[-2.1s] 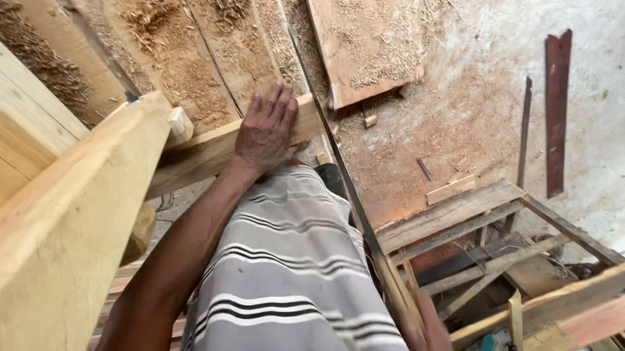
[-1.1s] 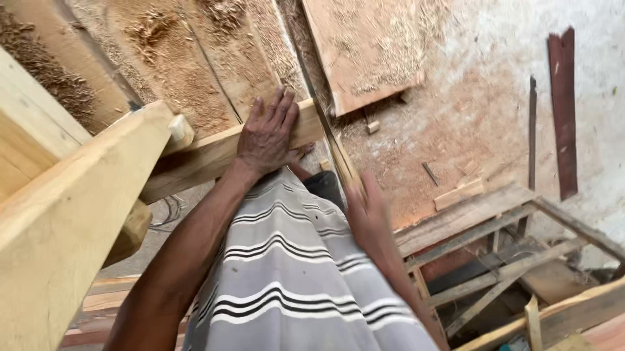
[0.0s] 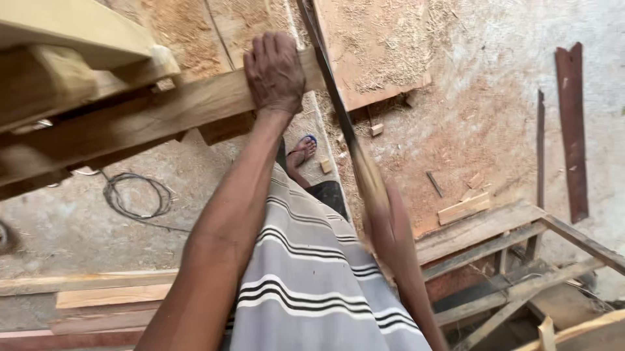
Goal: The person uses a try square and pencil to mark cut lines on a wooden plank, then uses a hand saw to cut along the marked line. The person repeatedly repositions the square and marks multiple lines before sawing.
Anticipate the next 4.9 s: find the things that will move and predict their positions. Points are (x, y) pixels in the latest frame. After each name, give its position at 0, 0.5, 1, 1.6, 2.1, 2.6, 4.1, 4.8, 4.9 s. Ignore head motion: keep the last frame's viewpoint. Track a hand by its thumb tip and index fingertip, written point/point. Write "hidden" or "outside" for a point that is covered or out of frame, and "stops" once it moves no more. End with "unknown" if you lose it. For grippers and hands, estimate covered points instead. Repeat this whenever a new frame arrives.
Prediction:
hand saw with wooden handle: (341, 112) (325, 67) (318, 58) (322, 79) (316, 66) (307, 42) (304, 27) (329, 92) (357, 164)
left hand: (288, 42)/(287, 47) (287, 36)/(288, 41) (287, 38)/(286, 44) (287, 39)/(286, 46) (284, 38)/(283, 39) (285, 46)/(282, 47) (292, 63)/(288, 67) (298, 69)/(292, 70) (297, 69)/(291, 70)
right hand: (378, 208)/(369, 197) (354, 148)/(348, 143) (344, 140)/(341, 144) (355, 171)/(353, 166) (347, 158)/(348, 150) (333, 128)/(332, 125) (351, 103)/(345, 121) (376, 187)/(371, 170) (414, 257)/(404, 230)

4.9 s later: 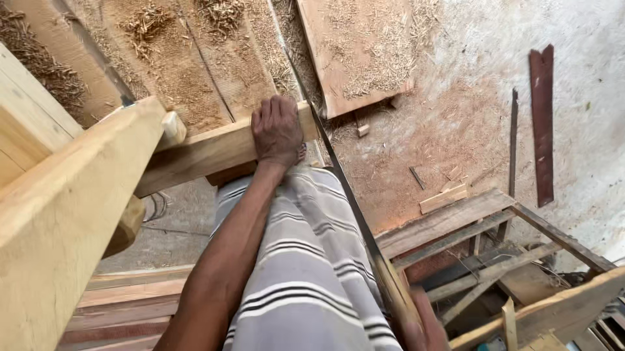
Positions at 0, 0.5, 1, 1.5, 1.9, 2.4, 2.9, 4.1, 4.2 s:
hand saw with wooden handle: (352, 200) (339, 183) (330, 159) (317, 123) (298, 84) (300, 87) (302, 81) (297, 75) (326, 148)
left hand: (294, 108)/(288, 109) (291, 108)/(284, 102) (286, 103)/(277, 98) (289, 108)/(283, 109) (290, 106)/(283, 107) (290, 103)/(282, 102) stops
right hand: (400, 286)/(392, 257) (381, 274)/(382, 254) (371, 261)/(367, 244) (353, 221)/(349, 207) (331, 163)/(331, 166) (331, 165)/(332, 165) (327, 156)/(326, 152) (333, 166)/(333, 170) (374, 256)/(368, 244)

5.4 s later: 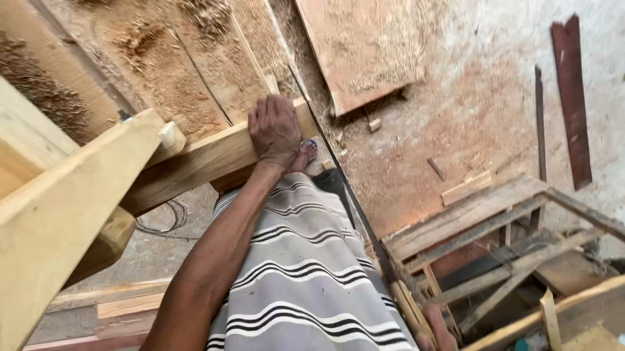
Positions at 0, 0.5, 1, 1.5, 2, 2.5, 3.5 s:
hand saw with wooden handle: (357, 210) (350, 193) (331, 158) (318, 123) (307, 96) (290, 81) (281, 77)
left hand: (291, 106)/(284, 105) (288, 103)/(281, 101) (289, 102)/(283, 101) (290, 104)/(282, 103) (285, 103)/(278, 100) (281, 104)/(273, 106) (274, 106)/(264, 101)
right hand: (403, 297)/(396, 270) (402, 294)/(395, 267) (385, 265)/(383, 247) (368, 236)/(368, 223) (351, 204)/(350, 198) (320, 166)/(324, 166) (318, 177)/(326, 172)

